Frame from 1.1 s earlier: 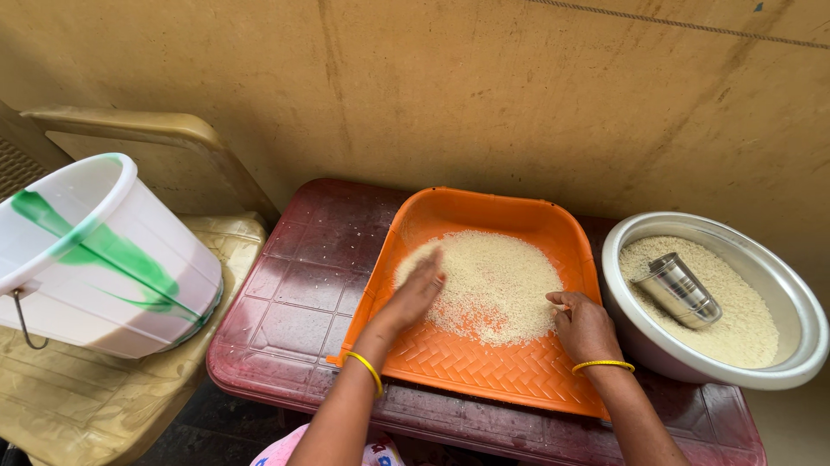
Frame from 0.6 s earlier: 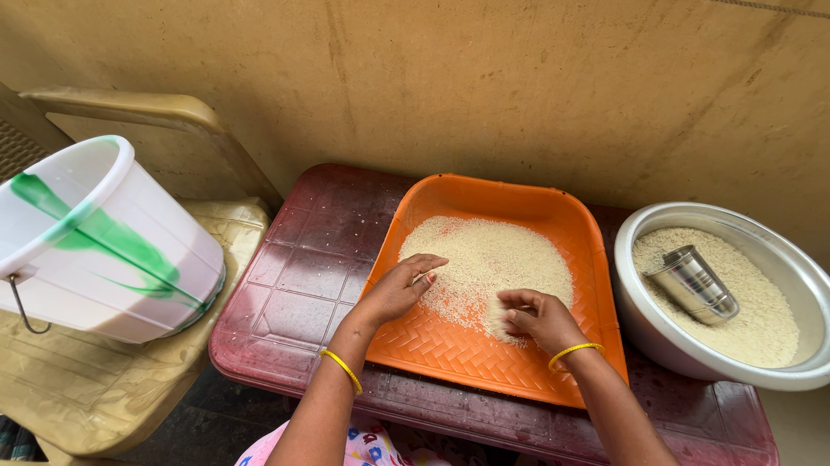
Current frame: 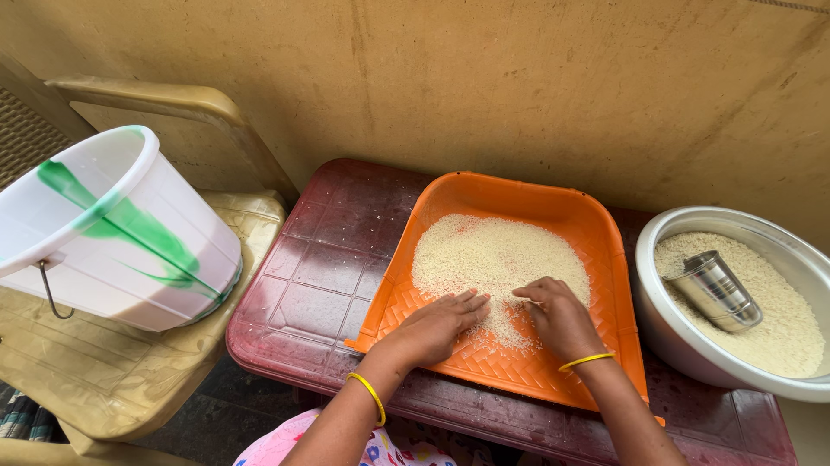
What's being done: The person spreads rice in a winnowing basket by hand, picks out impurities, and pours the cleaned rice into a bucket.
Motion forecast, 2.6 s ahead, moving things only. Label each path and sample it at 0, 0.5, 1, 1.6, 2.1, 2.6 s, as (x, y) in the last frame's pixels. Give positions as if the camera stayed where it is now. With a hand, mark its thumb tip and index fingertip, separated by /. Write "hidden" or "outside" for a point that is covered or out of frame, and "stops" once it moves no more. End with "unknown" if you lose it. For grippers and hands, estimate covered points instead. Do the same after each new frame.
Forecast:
left hand: (452, 328)/(488, 306) (423, 320)/(454, 304) (462, 361)/(483, 331) (438, 345)/(460, 317) (445, 347)/(453, 314) (452, 363)/(463, 326)
right hand: (528, 307)/(516, 293) (554, 319)/(553, 314) (539, 319)/(530, 313) (542, 298)/(532, 287) (533, 306)/(523, 297) (525, 316)/(526, 313)

